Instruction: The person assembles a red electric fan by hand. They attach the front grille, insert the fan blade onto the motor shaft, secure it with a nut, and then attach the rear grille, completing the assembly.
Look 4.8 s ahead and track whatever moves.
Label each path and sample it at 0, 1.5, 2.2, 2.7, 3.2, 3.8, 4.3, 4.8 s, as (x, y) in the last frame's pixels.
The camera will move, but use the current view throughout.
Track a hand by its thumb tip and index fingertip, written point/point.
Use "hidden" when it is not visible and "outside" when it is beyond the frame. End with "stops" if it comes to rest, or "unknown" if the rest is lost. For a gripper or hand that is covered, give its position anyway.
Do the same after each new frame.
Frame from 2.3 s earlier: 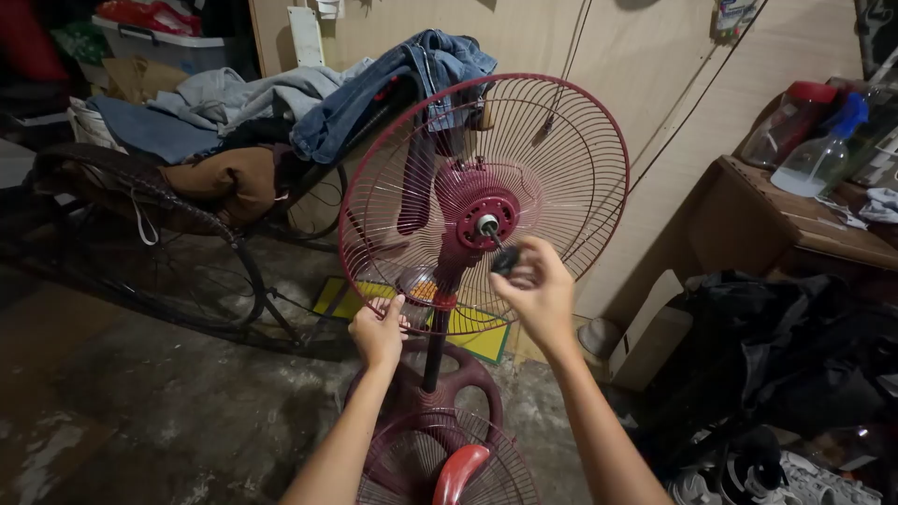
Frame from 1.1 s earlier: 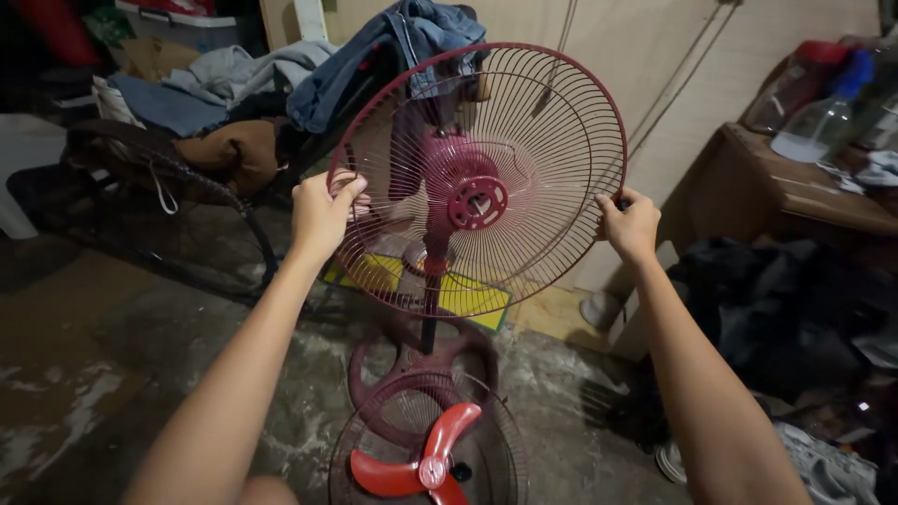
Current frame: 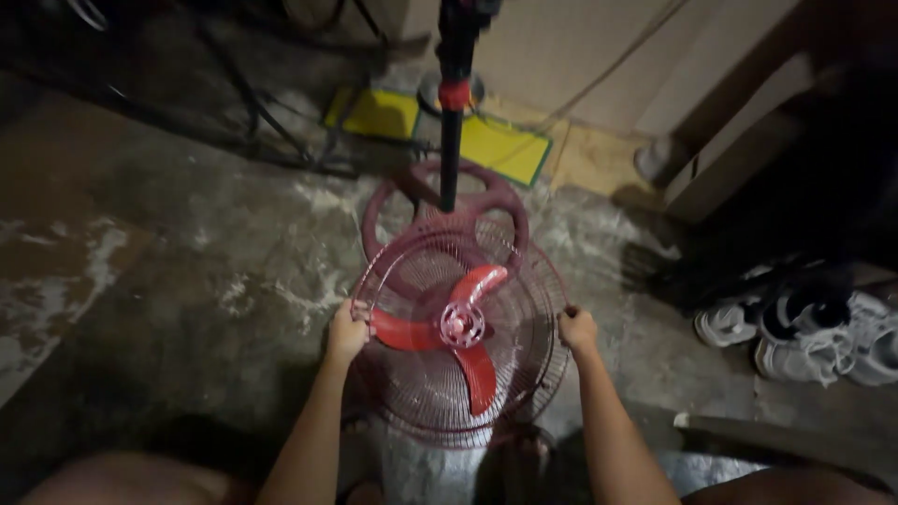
maroon wire rear grille with open hub: (460, 330) (455, 328) (457, 326) (467, 324) (563, 174) outside outside outside
black ring lock nut: hidden hidden hidden hidden hidden (749, 18) outside outside
left hand: (364, 314)/(366, 302) (367, 340)/(356, 335) (369, 339)/(368, 334) (385, 338)/(372, 324) (396, 222)/(399, 213) outside outside outside
right hand: (561, 311)/(563, 311) (490, 373)/(511, 344) (553, 336)/(566, 339) (569, 334)/(577, 334) (741, 214)/(757, 200) (712, 1)/(722, 24) outside/(703, 4) outside

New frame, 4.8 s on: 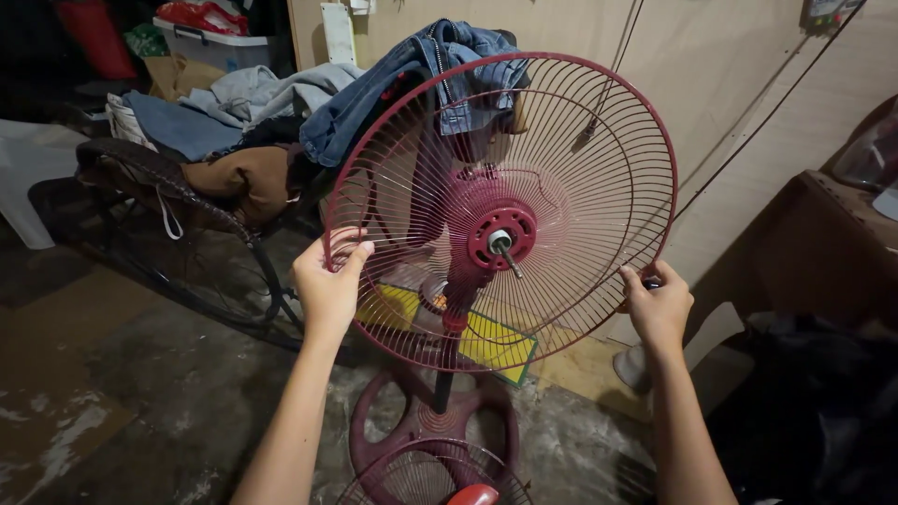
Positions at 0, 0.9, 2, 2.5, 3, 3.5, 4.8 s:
black ring lock nut: (651, 282) (650, 270) (641, 278) (660, 279) (572, 305) (505, 256) (506, 256)
left hand: (368, 245)/(361, 232) (368, 251)/(360, 238) (471, 268)/(469, 221) (488, 270)/(504, 209) (490, 281)/(510, 213) (490, 276)/(500, 215) (478, 275)/(494, 220)
right hand: (624, 268)/(637, 284) (625, 254)/(639, 271) (615, 262)/(629, 279) (635, 269)/(662, 277) (553, 329)/(583, 287) (491, 275)/(513, 235) (484, 255)/(517, 255)

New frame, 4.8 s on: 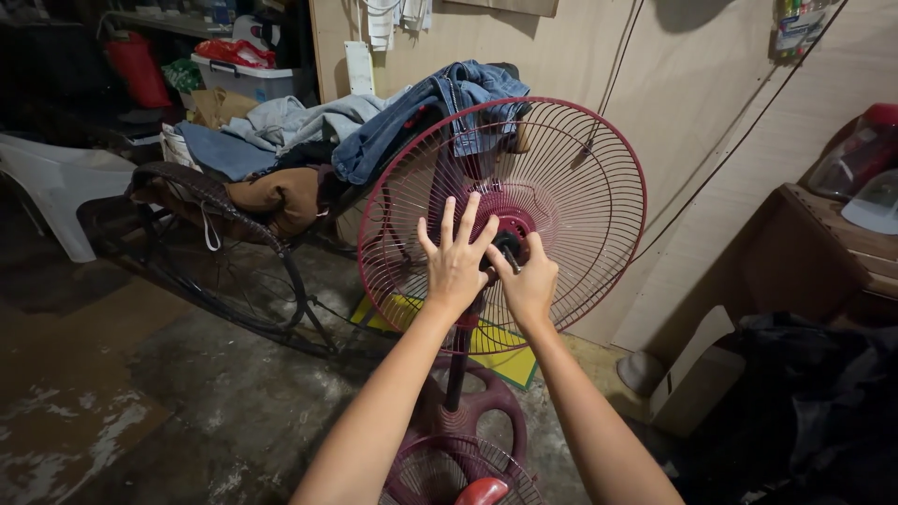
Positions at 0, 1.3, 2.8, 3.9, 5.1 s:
right hand: (488, 248)/(515, 248) (495, 268)/(501, 233) (490, 262)/(516, 239) (492, 270)/(502, 234) (485, 257)/(513, 246)

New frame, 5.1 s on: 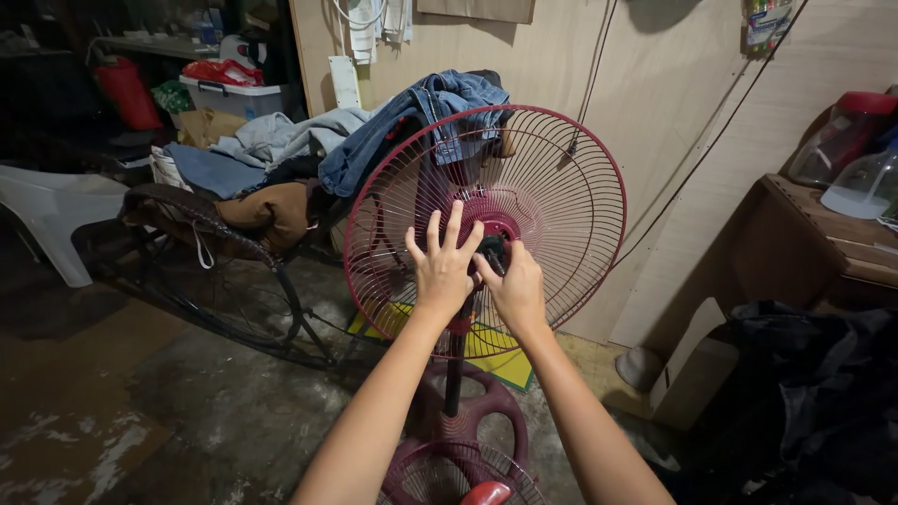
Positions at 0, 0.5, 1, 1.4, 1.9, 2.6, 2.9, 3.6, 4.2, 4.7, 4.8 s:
left hand: (466, 270)/(480, 225) (472, 270)/(480, 224) (469, 269)/(481, 222) (470, 270)/(482, 222) (467, 268)/(482, 222) (470, 271)/(483, 223) (466, 264)/(482, 223) (478, 270)/(482, 225) (480, 277)/(483, 225) stops
right hand: (475, 260)/(502, 248) (474, 256)/(499, 239) (476, 265)/(497, 234) (479, 273)/(493, 233) (481, 271)/(497, 233) (480, 271)/(492, 231) (474, 263)/(507, 244) (478, 246)/(507, 242) (496, 230)/(513, 257) (507, 234)/(505, 261) (506, 232)/(506, 261)

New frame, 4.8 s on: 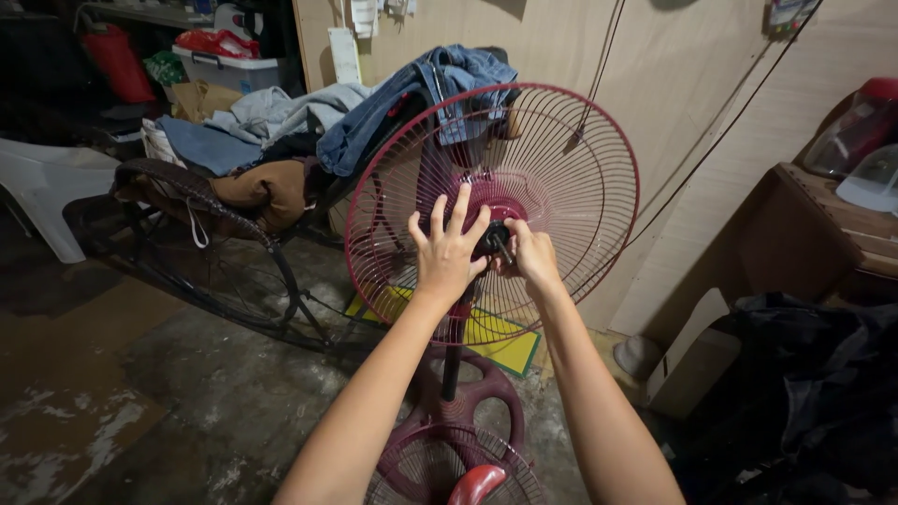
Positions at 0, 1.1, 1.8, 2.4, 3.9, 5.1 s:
red three-blade fan propeller: (476, 487) outside (441, 479) (521, 379) (529, 330) (533, 298)
left hand: (488, 263)/(489, 210) outside (383, 443)/(393, 437) (435, 376)/(443, 331) (506, 341)/(509, 318) (384, 283)/(353, 260)
right hand: (512, 217)/(511, 247) outside (438, 471)/(459, 463) (513, 386)/(555, 339) (503, 344)/(552, 306) (520, 315)/(559, 270)

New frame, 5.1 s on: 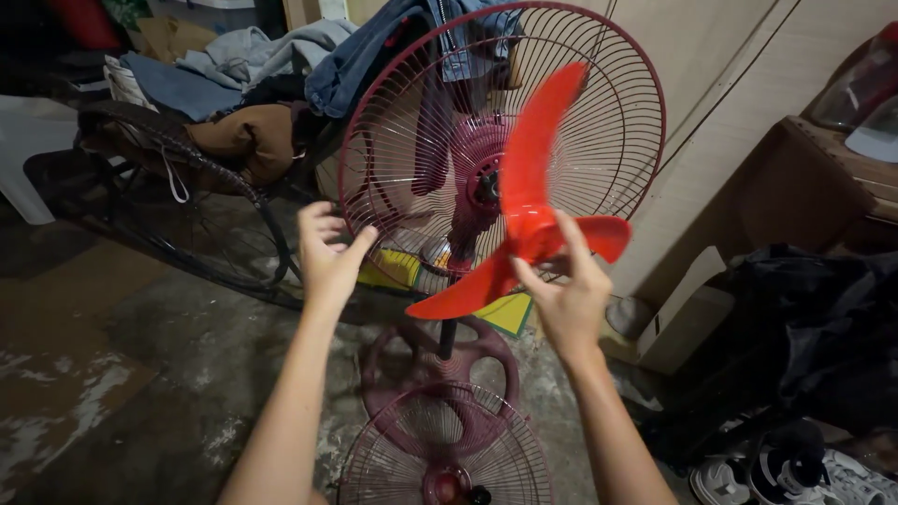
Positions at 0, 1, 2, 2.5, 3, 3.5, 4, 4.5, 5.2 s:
maroon wire rear grille with open hub: (500, 157) (496, 161) (503, 162) (476, 256) (467, 288) (466, 246) (516, 153) stops
red three-blade fan propeller: (535, 238) (514, 218) (509, 209) (475, 255) (475, 255) (475, 255) (475, 255) (523, 205) (519, 206)
black blade cap nut: (480, 495) (480, 495) (480, 495) (480, 495) (485, 502) (500, 481) (564, 207) (548, 214) (547, 209)
left hand: (371, 229)/(337, 205) (380, 251)/(387, 222) (381, 254)/(386, 225) (390, 271)/(382, 243) (406, 282)/(399, 279) (410, 279)/(398, 267) (390, 282)/(379, 273) (500, 290)/(471, 231) (483, 279)/(473, 229)
right hand: (519, 261)/(562, 211) (495, 243)/(533, 195) (491, 232)/(520, 180) (527, 386)/(527, 386) (475, 497)/(489, 504) (511, 461)/(507, 455) (554, 228)/(567, 197) (535, 236)/(551, 209) (532, 239)/(544, 207)

